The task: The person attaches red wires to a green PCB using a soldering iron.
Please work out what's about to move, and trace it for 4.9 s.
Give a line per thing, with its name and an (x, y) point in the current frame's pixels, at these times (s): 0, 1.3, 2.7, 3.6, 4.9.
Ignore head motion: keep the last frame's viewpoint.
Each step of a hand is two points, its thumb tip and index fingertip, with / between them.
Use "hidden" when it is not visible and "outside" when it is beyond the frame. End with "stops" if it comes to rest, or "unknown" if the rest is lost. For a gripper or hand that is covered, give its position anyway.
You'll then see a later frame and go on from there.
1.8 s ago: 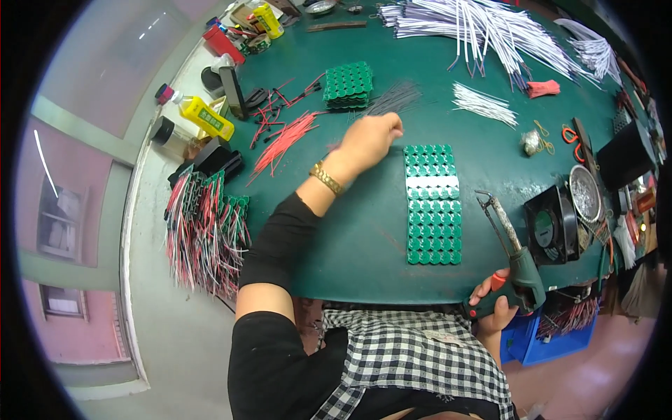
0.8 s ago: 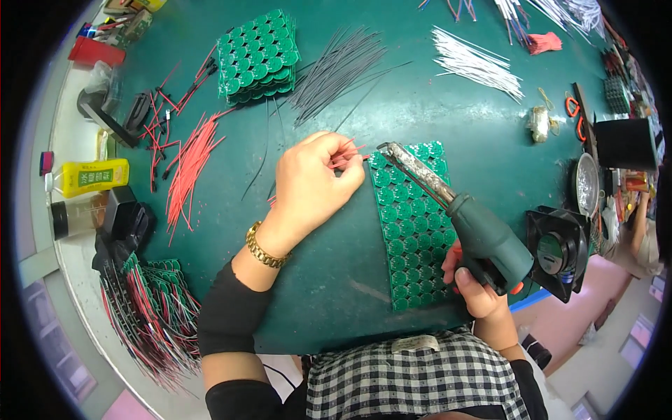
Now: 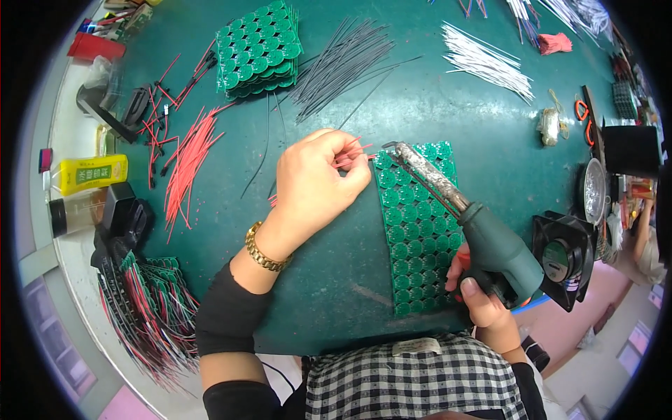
green soldering gun: (480, 224) (464, 243) (461, 250) (468, 247) (459, 242)
small bunch of red wires: (348, 159) (351, 170) (351, 179) (357, 179) (358, 178)
left hand: (359, 157)/(353, 157) (367, 175)/(360, 171) (362, 184)/(356, 181) (364, 190)/(358, 187) (366, 189)/(360, 186)
right hand: (457, 289)/(456, 246) (447, 296)/(445, 287) (448, 301)/(451, 273) (450, 298)/(452, 290) (446, 299)/(451, 267)

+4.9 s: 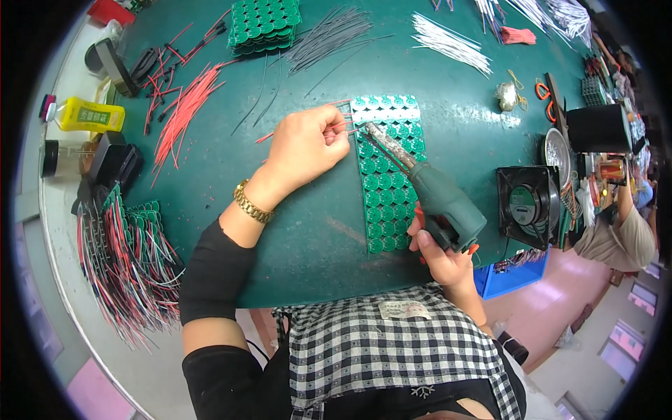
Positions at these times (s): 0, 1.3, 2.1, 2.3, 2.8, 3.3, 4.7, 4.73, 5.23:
green soldering gun: (425, 181) (471, 198) (434, 215) (427, 215) (458, 210) (463, 210) (466, 222) (467, 222) (444, 224)
small bunch of red wires: (334, 126) (333, 126) (329, 146) (327, 146) (330, 149) (336, 147) (306, 125) stops
bunch of red wires: hidden hidden hidden hidden hidden hidden (296, 172) (303, 182) (333, 163)
left hand: (341, 135)/(336, 133) (330, 115)/(331, 106) (340, 151)/(336, 149) (337, 151)/(334, 150) (340, 153)/(335, 152) (345, 152)/(340, 151) (271, 175)/(290, 163) (281, 183)/(292, 175) (340, 169)/(335, 165)
right hand: (418, 237)/(419, 205) (446, 245)/(451, 212) (418, 263)/(419, 246) (416, 262)/(415, 255) (435, 257)/(433, 223) (441, 256)/(440, 223) (447, 268)/(449, 237) (446, 269)/(449, 238) (429, 271)/(430, 239)

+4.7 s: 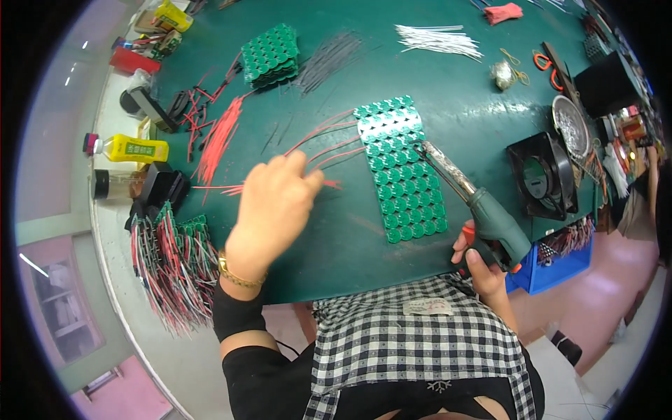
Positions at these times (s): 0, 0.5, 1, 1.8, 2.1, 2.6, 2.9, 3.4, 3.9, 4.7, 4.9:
green soldering gun: (482, 204) (459, 209) (455, 213) (464, 219) (472, 220) (490, 210) (474, 225) (454, 229) (443, 229) (474, 235) (471, 237)
bunch of red wires: (321, 184) (349, 166) (351, 165) (353, 164) (355, 163) (351, 150) (347, 179) (355, 177) stops
left hand: (302, 185)/(312, 178) (356, 171)/(352, 167) (361, 168)/(358, 164) (361, 168)/(358, 165) (362, 168)/(359, 166) (356, 159)/(354, 154) (355, 176)/(355, 168) (361, 179)/(356, 180) (358, 184)/(352, 185) stops
right hand: (467, 253)/(467, 222) (449, 256)/(448, 225) (442, 258)/(439, 238) (443, 264)/(440, 246) (452, 265)/(453, 233) (468, 257)/(473, 226) (455, 271)/(457, 240) (438, 273)/(441, 252) (434, 275)/(435, 269) (453, 282)/(456, 247) (450, 282)/(453, 248)

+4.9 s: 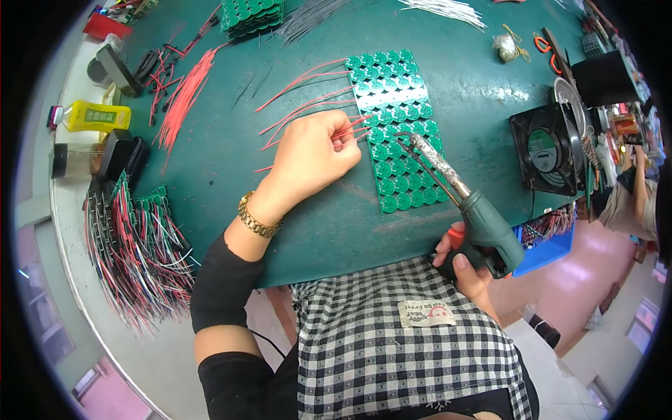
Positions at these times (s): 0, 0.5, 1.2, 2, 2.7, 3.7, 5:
green soldering gun: (477, 209) (463, 209) (447, 211) (501, 239) (475, 235) (445, 244) (466, 259)
bunch of red wires: (343, 134) (349, 127) (347, 142) (347, 141) (339, 135) (320, 182) (341, 189)
left hand: (349, 145)/(342, 144) (347, 133)/(349, 127) (356, 149)/(350, 147) (355, 150)/(348, 151) (337, 139)/(343, 136) (329, 179)/(324, 182) (334, 196)/(335, 198)
right hand: (454, 260)/(455, 221) (446, 255)/(450, 226) (434, 258)/(434, 245) (463, 275)/(469, 234) (454, 276)/(453, 237) (427, 279)/(424, 266) (443, 299)/(442, 260)

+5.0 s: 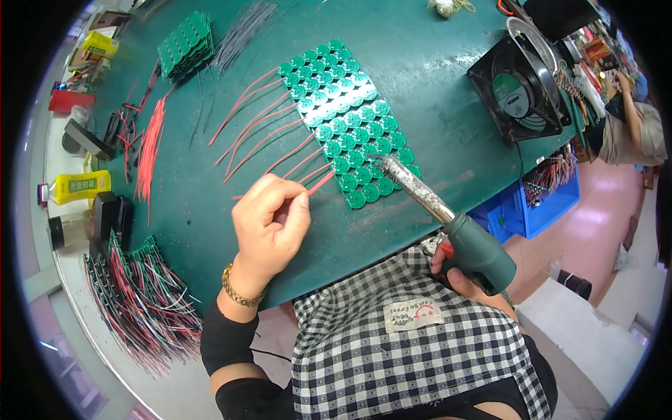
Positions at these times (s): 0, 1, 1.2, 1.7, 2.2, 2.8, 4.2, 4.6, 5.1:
green soldering gun: (463, 231) (444, 238) (456, 237) (466, 241) (457, 248) (476, 242) (508, 173) (470, 163) (478, 182)
bunch of red wires: (307, 189) (307, 203) (306, 204) (311, 196) (315, 215) (319, 217) (253, 207) stops
bunch of black wires: (243, 31) (243, 31) (243, 31) (243, 31) (243, 31) (243, 31) (243, 31) (234, 1) hidden
left hand: (302, 198)/(302, 199) (306, 206)/(302, 208) (307, 206)/(302, 209) (310, 203)/(306, 204) (322, 217)/(314, 218) (322, 219)/(316, 221) (234, 19)/(234, 24) (216, 35)/(212, 37) (147, 55)/(140, 60)
right hand: (446, 281)/(438, 238) (432, 277)/(424, 257) (438, 281)/(433, 248) (449, 277)/(443, 258) (448, 285)/(439, 274) (456, 289)/(449, 243) (487, 224)/(477, 190) (455, 216)/(447, 192) (455, 243)/(449, 217)

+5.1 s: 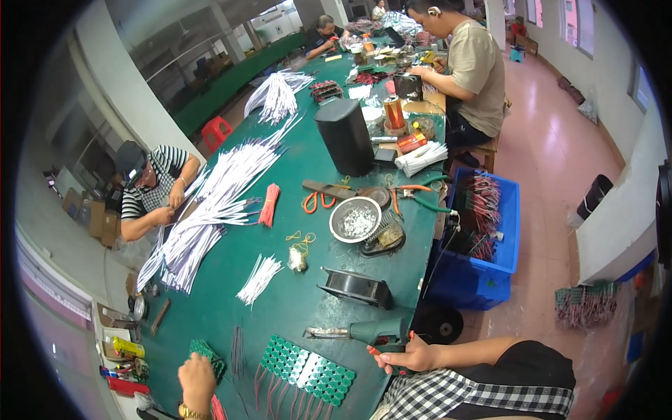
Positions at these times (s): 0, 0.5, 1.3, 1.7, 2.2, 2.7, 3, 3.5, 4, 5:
green soldering gun: (364, 332) (358, 350) (308, 337) (296, 345) (307, 350) (303, 338) (306, 341) (317, 343) (321, 350) (313, 344)
bunch of black wires: (189, 367) (221, 408) (225, 371) (245, 373) (248, 374) (249, 373) (250, 374) (252, 380) (258, 378) (258, 377)
left hand: (207, 366)/(205, 369) (252, 412)/(245, 410) (246, 369)/(242, 369) (263, 374)/(260, 371) (264, 374)/(260, 374) (265, 373)/(262, 373) (266, 374)/(264, 374) (267, 378)/(263, 378) (272, 378)/(270, 378) (272, 378)/(271, 377)
right hand: (382, 360)/(370, 354) (378, 371)/(371, 367) (328, 363)/(317, 353) (311, 371)/(305, 359) (322, 374)/(319, 364) (314, 366)/(313, 354) (318, 367)/(316, 355) (326, 367)/(325, 356) (336, 373)/(332, 374) (321, 372)/(326, 359)

